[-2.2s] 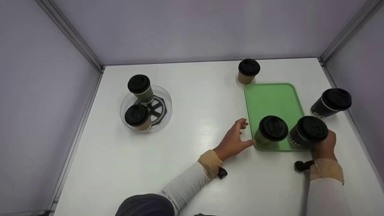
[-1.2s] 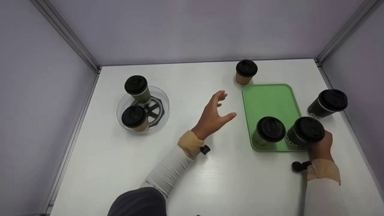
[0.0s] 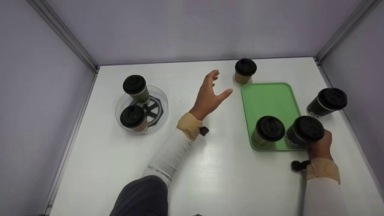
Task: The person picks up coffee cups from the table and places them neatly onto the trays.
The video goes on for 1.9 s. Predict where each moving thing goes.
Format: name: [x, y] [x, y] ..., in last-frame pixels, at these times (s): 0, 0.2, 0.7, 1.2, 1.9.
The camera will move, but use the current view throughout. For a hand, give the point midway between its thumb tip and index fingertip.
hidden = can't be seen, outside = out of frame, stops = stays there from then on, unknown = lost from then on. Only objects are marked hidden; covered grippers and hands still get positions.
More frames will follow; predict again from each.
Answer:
left hand: [225, 79] [225, 77] [225, 73] [230, 70] [236, 65]

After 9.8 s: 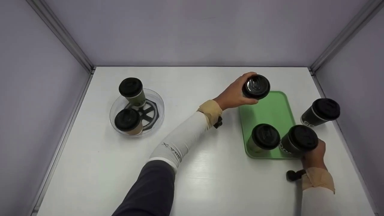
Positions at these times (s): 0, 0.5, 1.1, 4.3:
small brown coffee cup with black lid: [254, 89] [256, 92] [255, 96] [255, 104]
left hand: [257, 87] [259, 90] [258, 94] [257, 101]

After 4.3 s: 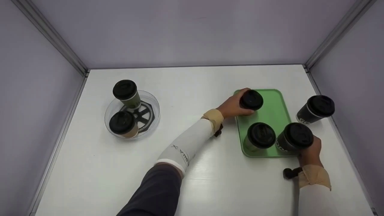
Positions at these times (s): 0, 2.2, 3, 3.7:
left hand: [252, 100] [232, 106] [228, 128] unknown

